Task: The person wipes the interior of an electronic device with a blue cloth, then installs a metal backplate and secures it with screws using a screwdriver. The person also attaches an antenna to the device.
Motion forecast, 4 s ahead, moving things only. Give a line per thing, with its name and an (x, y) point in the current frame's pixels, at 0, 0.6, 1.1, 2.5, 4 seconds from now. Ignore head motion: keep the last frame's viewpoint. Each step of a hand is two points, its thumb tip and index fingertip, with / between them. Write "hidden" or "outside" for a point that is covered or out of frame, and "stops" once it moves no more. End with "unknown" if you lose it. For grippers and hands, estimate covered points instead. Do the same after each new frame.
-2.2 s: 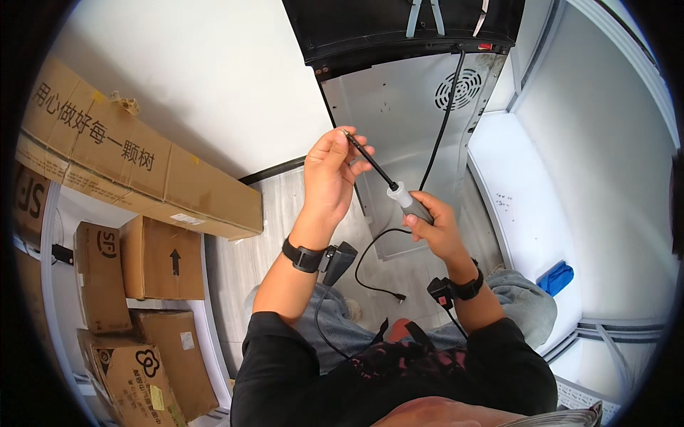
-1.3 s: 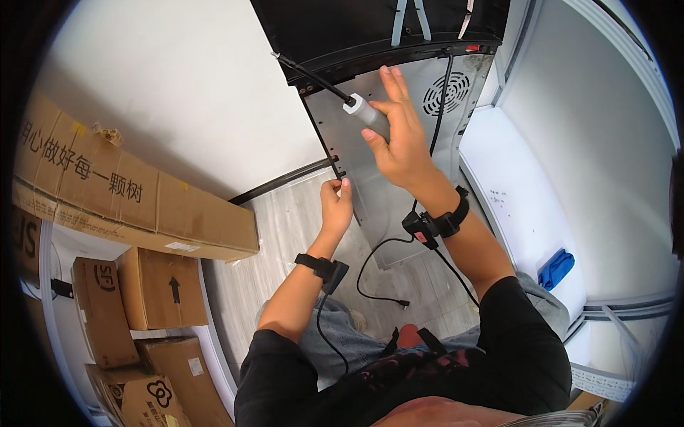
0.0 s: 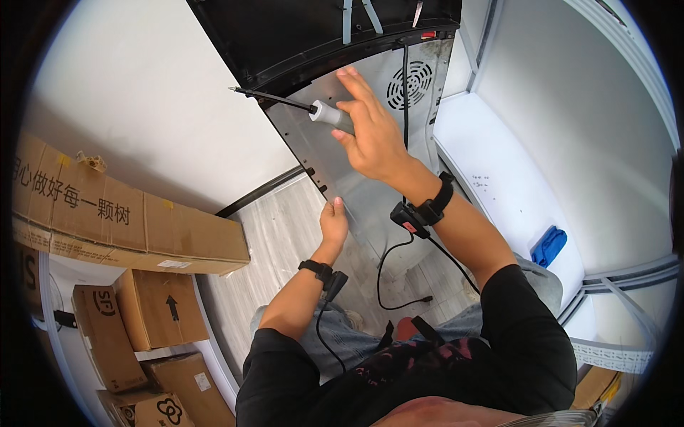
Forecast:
gray and white screwdriver: (320, 111) (319, 113) (325, 111) (296, 143) (348, 190)
vented metal backplate: (372, 176) (373, 179) (371, 173) (375, 161) (359, 146)
small silver screw: (232, 89) (235, 95) (238, 89) (214, 151) (281, 132)
left hand: (338, 197)/(344, 206) (337, 193)/(343, 203) (334, 189)/(338, 202) (334, 184)/(337, 200) (302, 138)/(281, 120)
right hand: (337, 130)/(344, 110) (338, 130)/(341, 113) (341, 131)/(344, 113) (318, 157)/(318, 139) (364, 217)/(375, 187)

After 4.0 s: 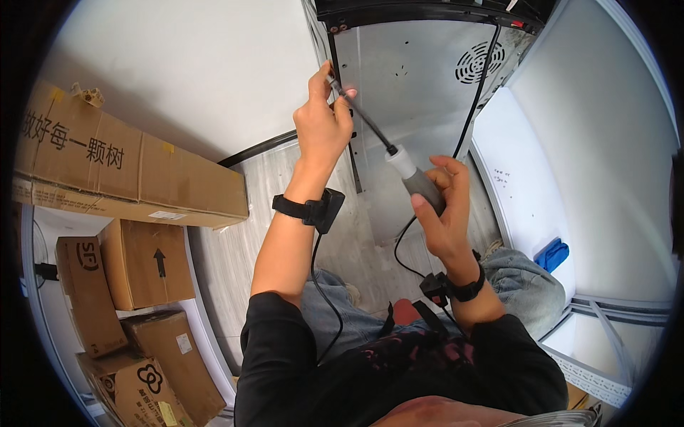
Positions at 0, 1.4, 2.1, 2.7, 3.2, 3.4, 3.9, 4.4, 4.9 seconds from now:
gray and white screwdriver: (399, 159) (401, 140) (392, 140) (387, 137) (398, 136) (398, 136) (396, 135) (389, 136) (387, 137)
small silver screw: (329, 78) (345, 67) (346, 65) (343, 64) stops
left hand: (348, 90)/(327, 65) (348, 90)/(325, 52) stops
right hand: (412, 194)/(428, 162) (414, 205)/(427, 193) (397, 230)/(416, 207) (387, 218)/(391, 211) (392, 213)/(404, 195) (388, 212)/(392, 198) (401, 206)/(409, 189) (382, 221)/(394, 208) (373, 221)/(388, 212)

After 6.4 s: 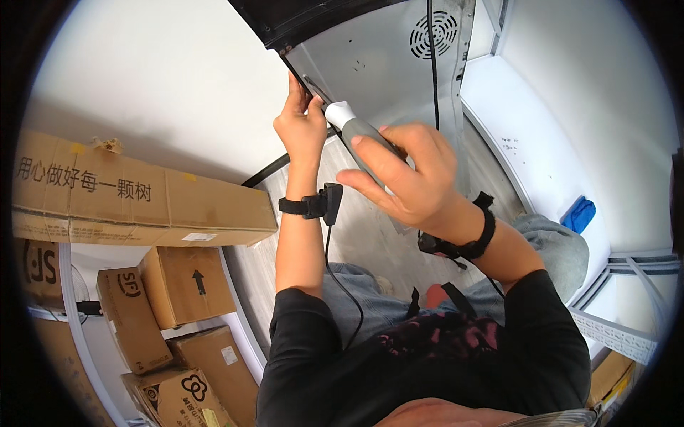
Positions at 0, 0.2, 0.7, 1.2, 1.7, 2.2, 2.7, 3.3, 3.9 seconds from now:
gray and white screwdriver: (341, 116) (339, 122) (369, 105) (384, 117) (497, 107) (549, 128) (540, 149) (535, 144) (519, 124)
small silver screw: hidden hidden hidden hidden hidden hidden hidden (496, 153) (472, 104)
left hand: (316, 100)/(295, 74) (318, 100)/(294, 71) (321, 95)/(294, 68) (324, 95)/(292, 69) (315, 96)/(291, 79) (497, 161)/(497, 153) (498, 156)/(494, 147) (497, 154)/(495, 151) (467, 102)/(472, 103)
right hand: (355, 179)/(354, 154) (350, 185)/(350, 157) (377, 162)/(413, 121) (395, 162)/(428, 134) (524, 133)/(538, 126) (561, 149)/(560, 152) (548, 165)/(545, 169) (543, 160)/(541, 163) (538, 138)/(537, 132)

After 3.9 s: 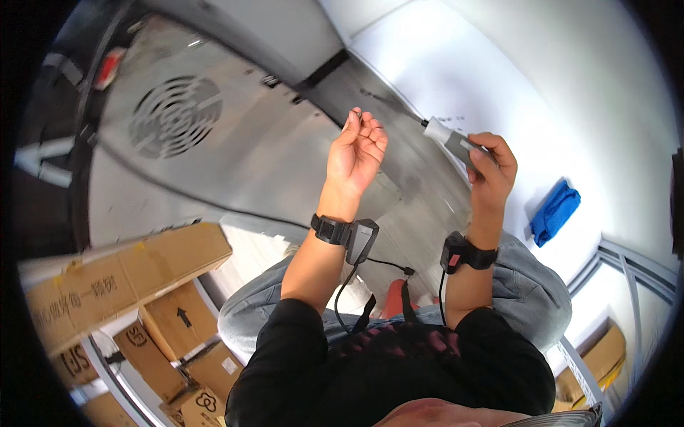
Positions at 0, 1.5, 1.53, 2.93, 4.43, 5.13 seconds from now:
gray and white screwdriver: (437, 130) (363, 179) (361, 174) (335, 141) (327, 131) (322, 129)
small silver screw: (358, 114) (289, 92) (289, 87) (274, 58) (259, 70) (248, 79)
left hand: (349, 113)/(357, 113) (263, 107)/(277, 103) (265, 98)/(280, 95) (276, 68)/(289, 64) (322, 124)/(336, 96) (324, 111)/(335, 81)
right hand: (472, 149)/(472, 139) (398, 224)/(414, 207) (397, 221)/(413, 204) (370, 191)/(386, 173) (345, 208)/(381, 165) (349, 215)/(394, 174)

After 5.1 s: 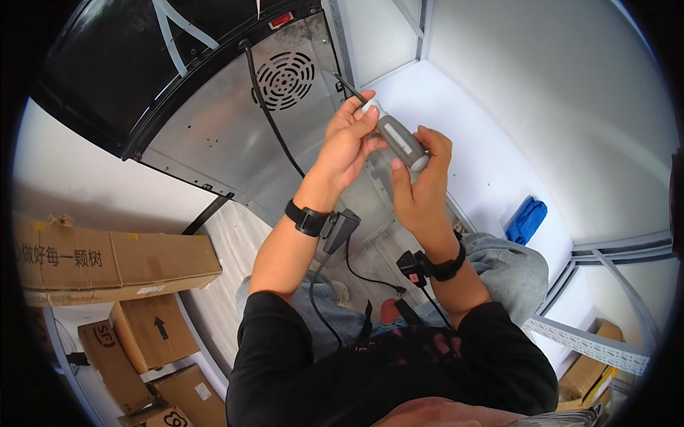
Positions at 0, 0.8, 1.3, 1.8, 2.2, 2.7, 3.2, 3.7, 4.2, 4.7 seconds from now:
gray and white screwdriver: (376, 112) (374, 111) (377, 114) (409, 119) (473, 125) (472, 139) (458, 142) (420, 155) (407, 159) (394, 150)
small silver screw: hidden hidden hidden hidden hidden (419, 157) (414, 144) (363, 123) (343, 129) (333, 118)
left hand: (373, 106)/(376, 94) (372, 112)/(379, 98) (368, 122)/(378, 104) (403, 140)/(407, 110) (424, 146)/(426, 138) (421, 161)/(419, 153) (410, 136)/(414, 139) (356, 121)/(364, 122) (336, 125)/(348, 129) (326, 115)/(336, 116)
right hand: (395, 154)/(422, 128) (390, 151)/(422, 125) (392, 148)/(416, 139) (429, 153)/(442, 144) (486, 145)/(486, 144) (484, 154)/(481, 156) (471, 157)/(473, 153) (442, 168)/(442, 160) (429, 175)/(432, 162) (413, 177)/(418, 158)

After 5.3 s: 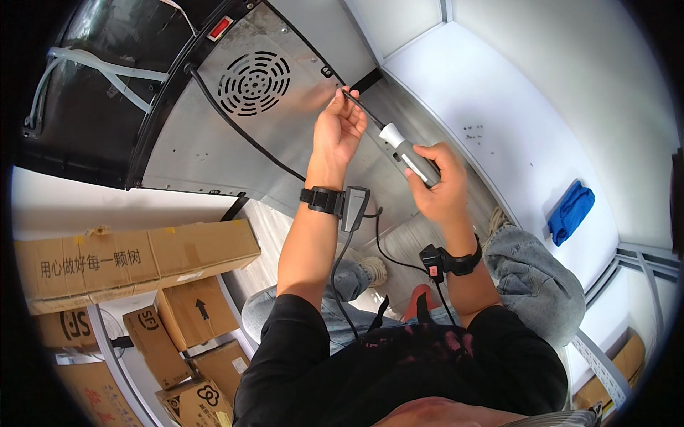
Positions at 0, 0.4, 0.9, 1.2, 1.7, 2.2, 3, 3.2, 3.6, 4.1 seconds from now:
gray and white screwdriver: (392, 136) (388, 135) (382, 133) (382, 132) (386, 128) (381, 134) (382, 130) (380, 132) (376, 127) (376, 126)
left hand: (337, 91)/(347, 89) (337, 89)/(346, 85) (343, 94)/(355, 91) (356, 101)/(367, 103) (370, 106)/(380, 99) (379, 120)/(382, 106) (375, 120)/(379, 103) (373, 118)/(377, 107) stops
right hand: (410, 168)/(418, 149) (404, 169)/(411, 151) (398, 168)/(407, 147) (393, 170)/(408, 147) (420, 151)/(429, 140) (402, 161)/(415, 146) (399, 163)/(411, 143) (391, 169)/(411, 137) (394, 160)/(417, 134) (397, 159)/(418, 137)

